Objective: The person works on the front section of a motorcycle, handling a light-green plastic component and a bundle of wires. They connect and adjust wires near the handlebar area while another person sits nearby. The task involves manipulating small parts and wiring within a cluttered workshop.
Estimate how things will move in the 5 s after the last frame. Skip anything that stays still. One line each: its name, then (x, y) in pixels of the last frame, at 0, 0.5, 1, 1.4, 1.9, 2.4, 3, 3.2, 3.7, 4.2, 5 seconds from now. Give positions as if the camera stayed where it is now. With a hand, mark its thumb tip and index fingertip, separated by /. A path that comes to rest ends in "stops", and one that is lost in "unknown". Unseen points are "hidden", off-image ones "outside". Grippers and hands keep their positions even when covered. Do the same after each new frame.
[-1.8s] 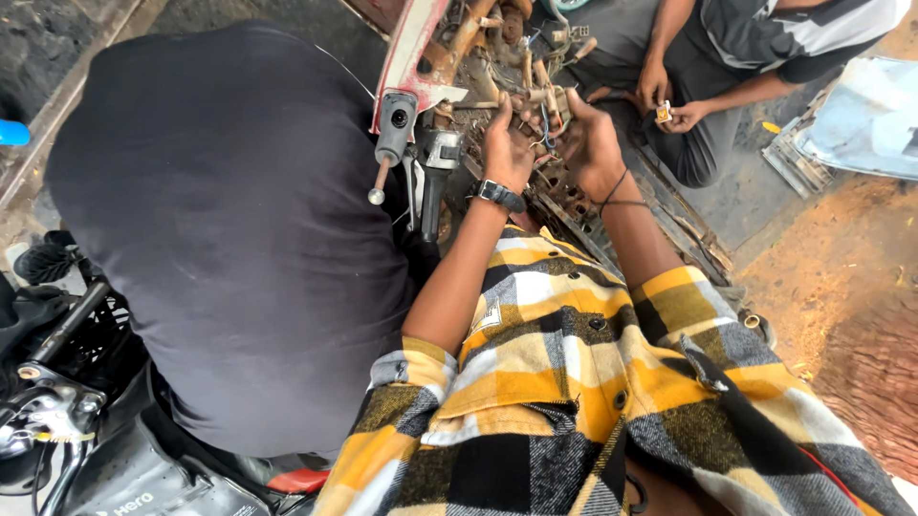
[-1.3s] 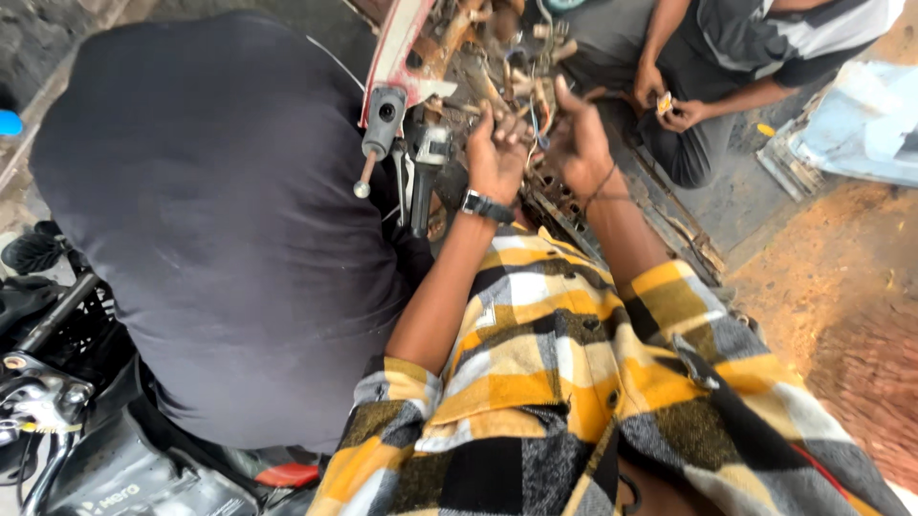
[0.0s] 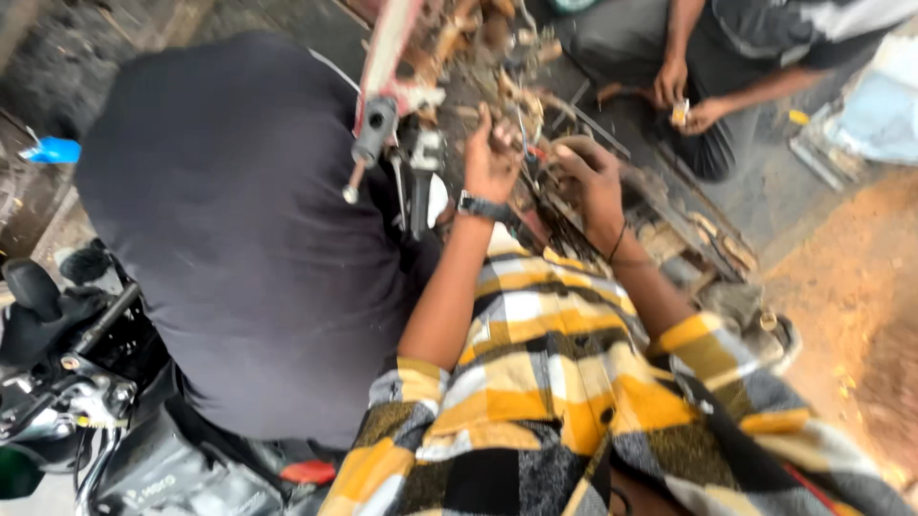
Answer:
bundle of wires with connectors: (528, 129) (518, 122) (520, 119) (515, 121) (530, 120) (527, 118) (528, 103) (524, 103) (528, 109) (526, 114) (532, 124)
left hand: (483, 108)/(497, 135) (496, 121)/(507, 130) (496, 117)/(510, 122) (501, 124)/(512, 118) (512, 132)/(511, 128) (513, 143)/(500, 139) (529, 119)/(515, 105) (525, 115)/(518, 105) (518, 113)/(514, 111) (527, 136)/(518, 130) (528, 151)/(529, 144)
right hand: (563, 158)/(559, 153) (515, 163)/(526, 124) (532, 132)/(529, 133) (533, 142)/(528, 158) (556, 122)/(560, 119) (541, 103)/(541, 93) (531, 112)/(528, 92) (516, 108)/(523, 99) (566, 65)/(554, 65) (562, 69)/(561, 57) (562, 104)/(551, 99)

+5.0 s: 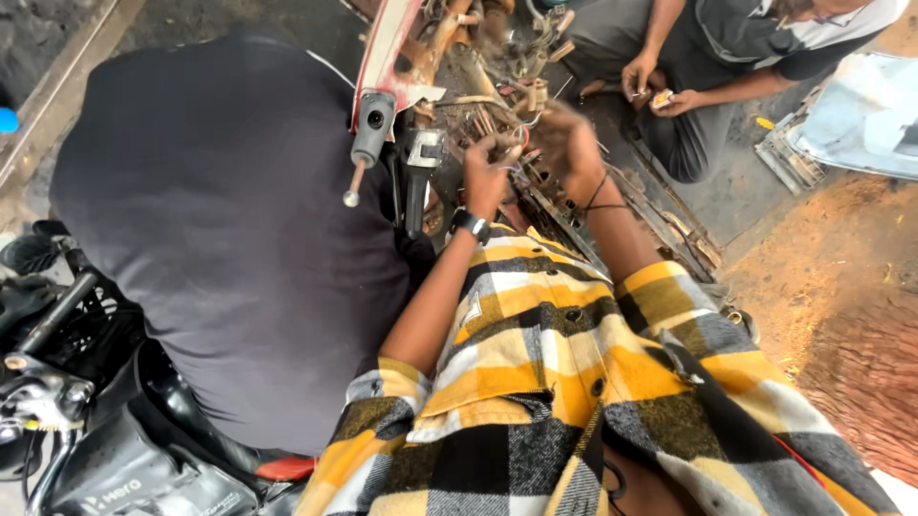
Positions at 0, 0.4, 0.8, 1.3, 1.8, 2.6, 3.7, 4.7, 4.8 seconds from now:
bundle of wires with connectors: (525, 122) (529, 109) (536, 107) (532, 109) (524, 110) (529, 112) (549, 84) (527, 100) (528, 96)
left hand: (519, 148)/(520, 141) (514, 115)/(521, 100) (529, 101)/(523, 94) (523, 97)/(509, 87) (519, 100)/(511, 86) (527, 118)/(528, 98) (541, 112)/(544, 92) (529, 117)/(519, 97) (530, 116)/(517, 98)
right hand: (557, 104)/(545, 97) (552, 104)/(537, 104) (546, 119)/(530, 121) (547, 106)/(536, 112) (548, 116)/(527, 108) (548, 115)/(531, 117) (556, 111)/(546, 123) (535, 115)/(530, 114) (534, 116)/(527, 113)

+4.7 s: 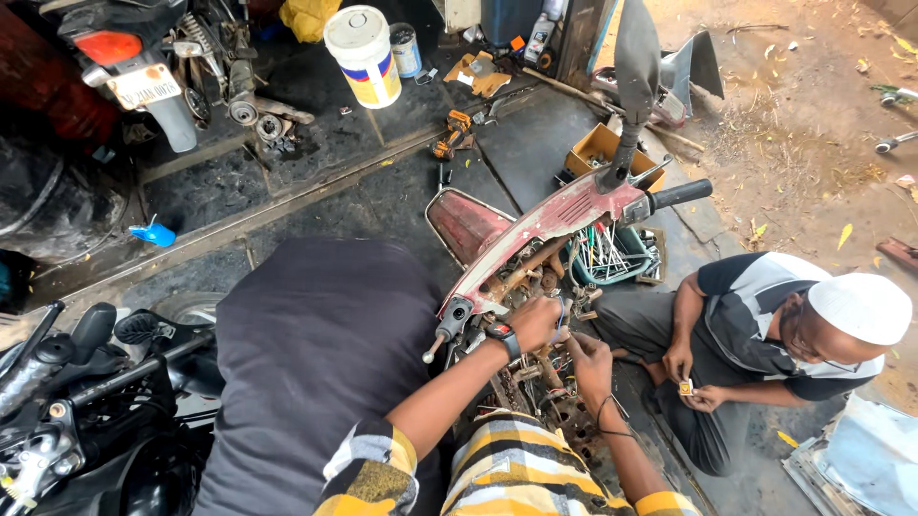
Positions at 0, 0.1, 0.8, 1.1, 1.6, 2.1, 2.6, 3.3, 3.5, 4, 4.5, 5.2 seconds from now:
bundle of wires with connectors: (565, 324) (566, 322) (556, 319) (547, 328) (543, 357) (531, 351) (528, 338) (557, 350) (562, 342) (578, 317) (588, 311) (581, 310)
left hand: (564, 336)/(559, 320) (566, 335)/(558, 320) (552, 321)/(547, 310) (550, 325)/(546, 318) (522, 333)/(520, 325) (520, 357)/(509, 342) (522, 353)/(513, 330) (550, 356)/(545, 347) (543, 366)/(531, 337) (540, 361)/(532, 339) (543, 367)/(530, 356) (557, 311)/(566, 306)
right hand: (569, 336)/(565, 335) (568, 336)/(563, 334) (556, 336)/(555, 323) (554, 367)/(554, 352) (559, 370)/(555, 367) (563, 369)/(565, 354) (542, 314)/(555, 273) (580, 368)/(580, 359) (611, 300)/(616, 284) (630, 267)/(620, 276) (631, 284)/(625, 290) (623, 290)/(613, 298)

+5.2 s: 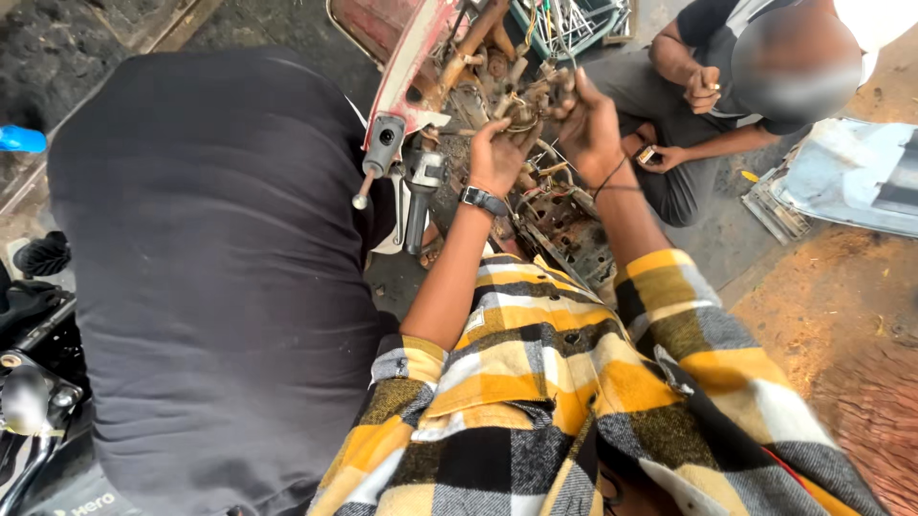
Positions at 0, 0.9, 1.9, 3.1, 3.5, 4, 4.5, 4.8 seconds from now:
bundle of wires with connectors: (534, 112) (561, 80) (497, 120) (519, 158) (549, 138) (558, 107) (554, 122) (558, 99)
left hand: (506, 120)/(515, 111) (545, 61)/(562, 67) (471, 114)/(470, 118) (496, 153)/(491, 150) (566, 133)/(550, 126) (571, 105)/(571, 95) (550, 101)/(560, 97) (538, 78)/(549, 94)
right hand: (582, 70)/(570, 85) (576, 68)/(568, 85) (520, 100)/(509, 98) (546, 105)/(544, 93) (549, 132)/(538, 129) (560, 127)/(548, 120) (557, 118)/(542, 116) (566, 74)/(552, 71)

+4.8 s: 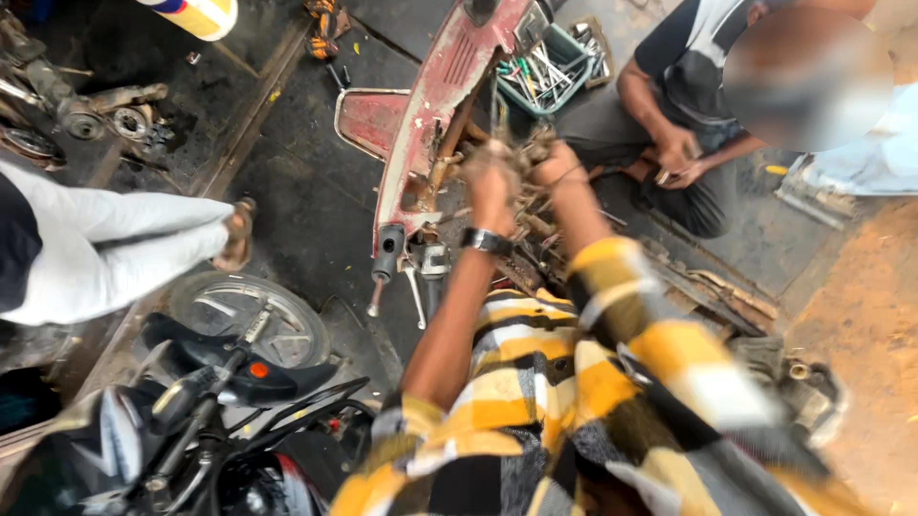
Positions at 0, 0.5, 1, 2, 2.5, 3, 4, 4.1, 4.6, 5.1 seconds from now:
bundle of wires with connectors: (519, 158) (539, 182) (539, 159) (540, 141) (519, 171) (550, 181) (586, 164) stops
left hand: (492, 146)/(504, 156) (526, 200)/(521, 161) (537, 199)/(517, 149) (593, 193)/(572, 151) (520, 234)/(509, 181) (510, 258)/(514, 231) (468, 362)/(472, 356) (466, 364)/(469, 358) (487, 311)/(493, 305) (500, 314)/(506, 308)
right hand: (527, 134)/(513, 135) (568, 184)/(555, 174) (615, 64)/(601, 67) (594, 104)/(593, 84) (525, 168)/(519, 139) (558, 186)/(570, 172) (661, 397)/(656, 395) (669, 391)/(664, 389) (666, 433)/(660, 430) (672, 434)/(663, 425)

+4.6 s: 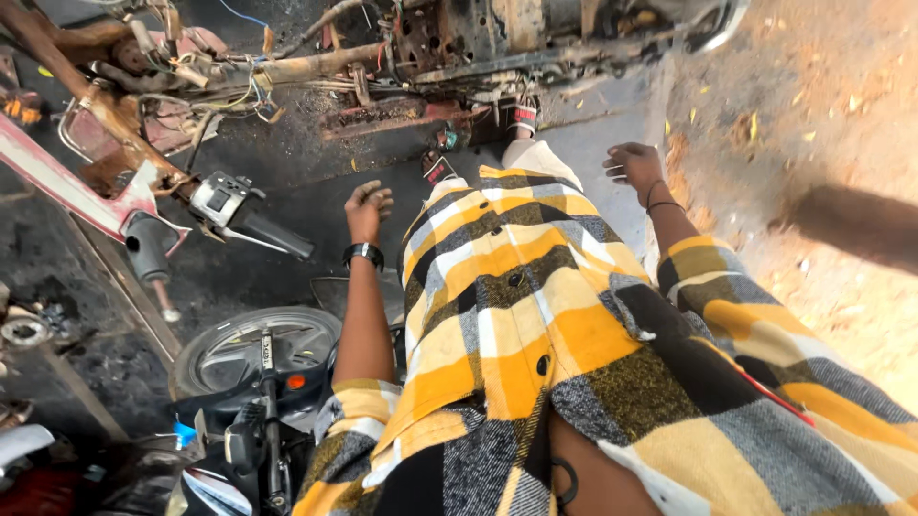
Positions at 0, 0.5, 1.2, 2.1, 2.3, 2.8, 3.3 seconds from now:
left hand: (379, 197)/(380, 186) (390, 188)/(391, 178) (383, 177)/(385, 167) (357, 190)/(353, 182) (246, 167)/(255, 160) (154, 49)/(126, 40) (162, 78)/(138, 78)
right hand: (613, 147)/(608, 149) (617, 144)/(609, 141) (618, 83)/(647, 65) (549, 104)/(544, 110) (555, 116)/(550, 121) (561, 71)/(553, 77) (604, 32)/(600, 47)

